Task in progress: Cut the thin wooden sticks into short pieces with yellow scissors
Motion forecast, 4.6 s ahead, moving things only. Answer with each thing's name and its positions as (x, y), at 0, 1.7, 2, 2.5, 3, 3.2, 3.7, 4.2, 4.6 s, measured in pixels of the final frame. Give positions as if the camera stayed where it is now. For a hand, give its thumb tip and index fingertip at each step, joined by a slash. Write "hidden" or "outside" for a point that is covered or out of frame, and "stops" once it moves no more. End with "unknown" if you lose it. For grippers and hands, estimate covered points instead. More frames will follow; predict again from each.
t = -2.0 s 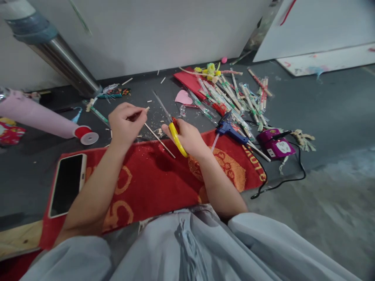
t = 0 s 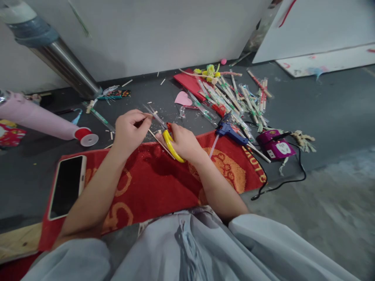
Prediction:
long thin wooden stick: (144, 118) (135, 111) (135, 113) (148, 109) (148, 113) (151, 114) (152, 116) stops
right hand: (153, 135)/(169, 136) (159, 128)/(163, 135) (157, 129)/(162, 135) (159, 127)/(173, 130) (155, 133)/(171, 131) (154, 136)/(170, 132) (153, 139)/(169, 136) (153, 138)/(169, 135) (154, 136)/(169, 138)

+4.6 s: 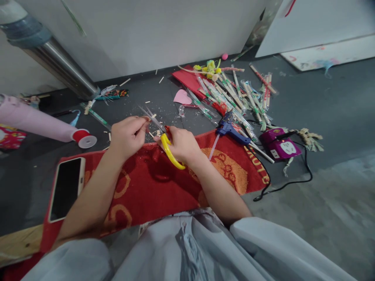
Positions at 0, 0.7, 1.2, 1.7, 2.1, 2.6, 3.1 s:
yellow-handled scissors: (163, 133) (172, 122) (168, 125) (167, 124) (170, 125) (163, 131) (163, 133)
long thin wooden stick: (149, 118) (140, 110) (136, 114) (135, 113) (148, 114) (149, 117) (152, 119)
left hand: (148, 124)/(149, 132) (181, 148)/(164, 116) (182, 151)/(170, 123) (181, 149)/(171, 124) (158, 128)/(158, 126) (146, 123)/(150, 122) (145, 126)/(151, 127)
right hand: (151, 138)/(167, 139) (160, 121)/(164, 134) (158, 127)/(162, 135) (158, 126)/(162, 135) (161, 127)/(171, 130) (150, 137)/(165, 135) (148, 141)/(163, 136)

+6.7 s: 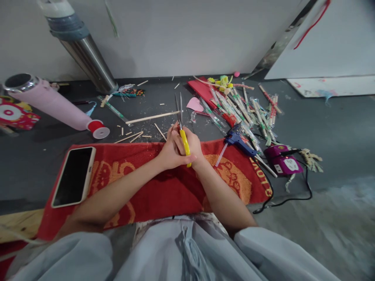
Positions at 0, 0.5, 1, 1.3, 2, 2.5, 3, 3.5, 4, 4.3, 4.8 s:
yellow-handled scissors: (182, 130) (187, 126) (193, 123) (186, 126) (176, 131) (182, 126) (178, 129) (179, 131) (178, 132) (177, 132) (183, 127)
long thin wooden stick: (154, 117) (161, 111) (168, 104) (160, 111) (151, 123) (159, 116) (168, 116) (168, 117) (169, 118) (171, 115) (155, 112)
left hand: (193, 161)/(185, 125) (169, 126)/(170, 119) (171, 127)/(169, 121) (164, 132)/(169, 130) (166, 133)/(168, 133) (173, 134)/(173, 135) (166, 120)/(166, 120) (160, 123)/(167, 123) (161, 124)/(167, 121) (166, 123)/(168, 121) (194, 156)/(182, 123)

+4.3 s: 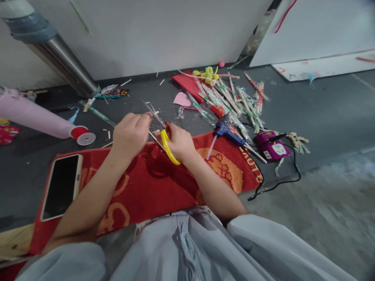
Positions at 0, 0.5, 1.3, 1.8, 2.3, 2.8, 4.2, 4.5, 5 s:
yellow-handled scissors: (163, 130) (168, 125) (165, 126) (174, 122) (166, 129) (166, 130) (172, 123) (167, 125) (166, 126)
long thin wooden stick: (154, 114) (137, 113) (133, 116) (146, 110) (154, 113) (156, 115) (141, 109) (137, 116) (135, 118)
left hand: (149, 123)/(152, 120) (182, 152)/(167, 120) (181, 153)/(166, 120) (167, 135)/(163, 130) (148, 120)/(151, 120) (150, 121)/(152, 120) (183, 154)/(165, 118) (182, 163)/(170, 122) (181, 161)/(167, 122)
right hand: (151, 133)/(165, 135) (158, 125)/(162, 135) (155, 128)/(160, 135) (164, 121)/(172, 127) (153, 131)/(166, 129) (150, 137)/(165, 132) (159, 123)/(165, 133) (155, 127)/(162, 135) (154, 127)/(160, 136)

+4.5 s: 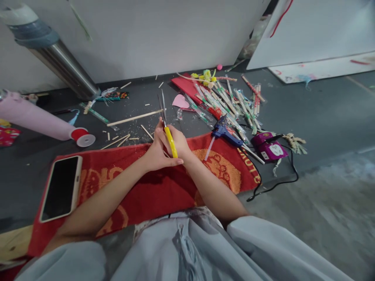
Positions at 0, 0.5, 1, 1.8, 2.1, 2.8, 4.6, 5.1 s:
long thin wooden stick: (136, 118) (134, 120) (136, 116) (151, 116) (150, 117) (153, 118) (135, 117) (133, 119)
left hand: (180, 164)/(169, 124) (179, 162)/(166, 123) (182, 157)/(166, 121) (147, 125)/(149, 119) (145, 125)/(145, 123) (148, 123)/(150, 123) (180, 162)/(174, 130) (178, 158)/(174, 134)
right hand: (154, 128)/(161, 136) (153, 129)/(159, 137) (154, 126)/(160, 136) (152, 131)/(164, 133) (149, 135)/(162, 133) (147, 139)/(162, 134) (154, 130)/(160, 136) (153, 131)/(159, 135)

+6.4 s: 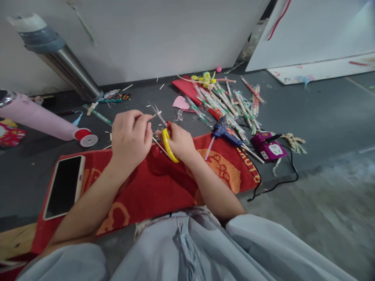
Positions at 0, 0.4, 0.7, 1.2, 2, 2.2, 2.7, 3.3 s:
long thin wooden stick: (152, 117) (151, 119) (151, 119) (148, 120) (148, 120) (145, 122) (140, 118) (136, 117)
left hand: (150, 127)/(152, 120) (148, 125)/(149, 125) (145, 124)/(148, 125) (148, 123)/(149, 123) (149, 124)/(151, 124) (149, 127)/(147, 122) (168, 140)/(159, 123) (186, 159)/(168, 126)
right hand: (154, 131)/(167, 133) (149, 136)/(165, 136) (149, 138)/(164, 136) (149, 139)/(163, 136) (151, 136)/(165, 135) (154, 132)/(167, 133) (158, 126)/(166, 136) (156, 129)/(158, 139)

